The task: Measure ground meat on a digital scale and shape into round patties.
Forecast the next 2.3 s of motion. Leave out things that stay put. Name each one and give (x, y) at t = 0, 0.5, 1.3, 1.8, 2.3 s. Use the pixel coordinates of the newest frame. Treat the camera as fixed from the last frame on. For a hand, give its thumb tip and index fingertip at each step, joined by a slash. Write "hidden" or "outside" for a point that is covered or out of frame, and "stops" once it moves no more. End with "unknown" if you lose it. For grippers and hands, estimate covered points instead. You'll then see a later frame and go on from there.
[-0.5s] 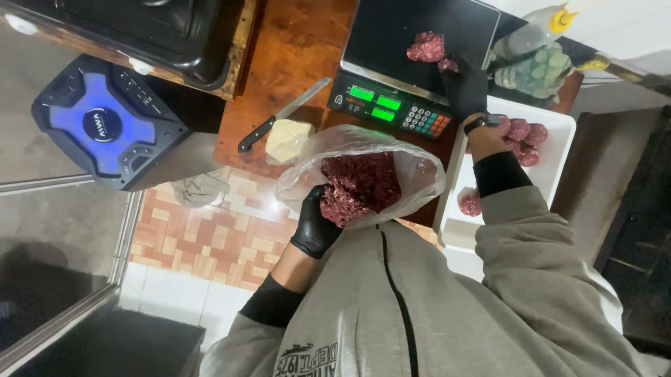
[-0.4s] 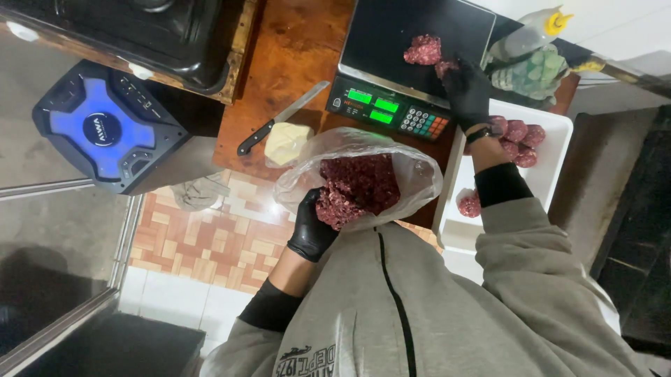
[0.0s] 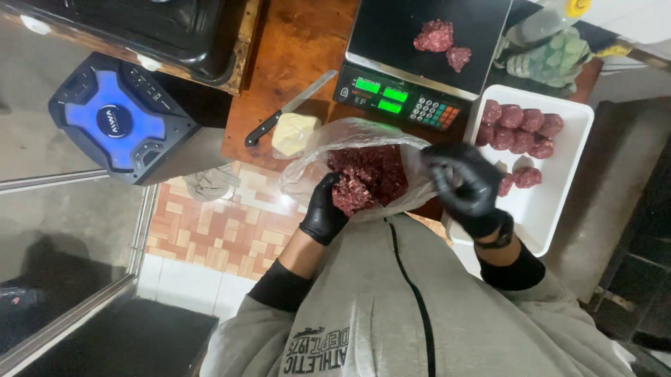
handful of ground meat: (353, 194) (358, 191) (360, 174) (330, 134) (330, 134)
clear plastic bag of ground meat: (367, 170) (367, 170) (367, 170) (358, 157) (356, 161)
left hand: (336, 174)/(356, 164) (348, 168)/(366, 160) (349, 168)/(351, 156) (340, 177)/(340, 170) (343, 176)/(346, 167)
right hand: (436, 162)/(430, 150) (367, 202)/(363, 171) (486, 66)/(488, 61) (452, 52)/(451, 41) (448, 93)/(456, 82)

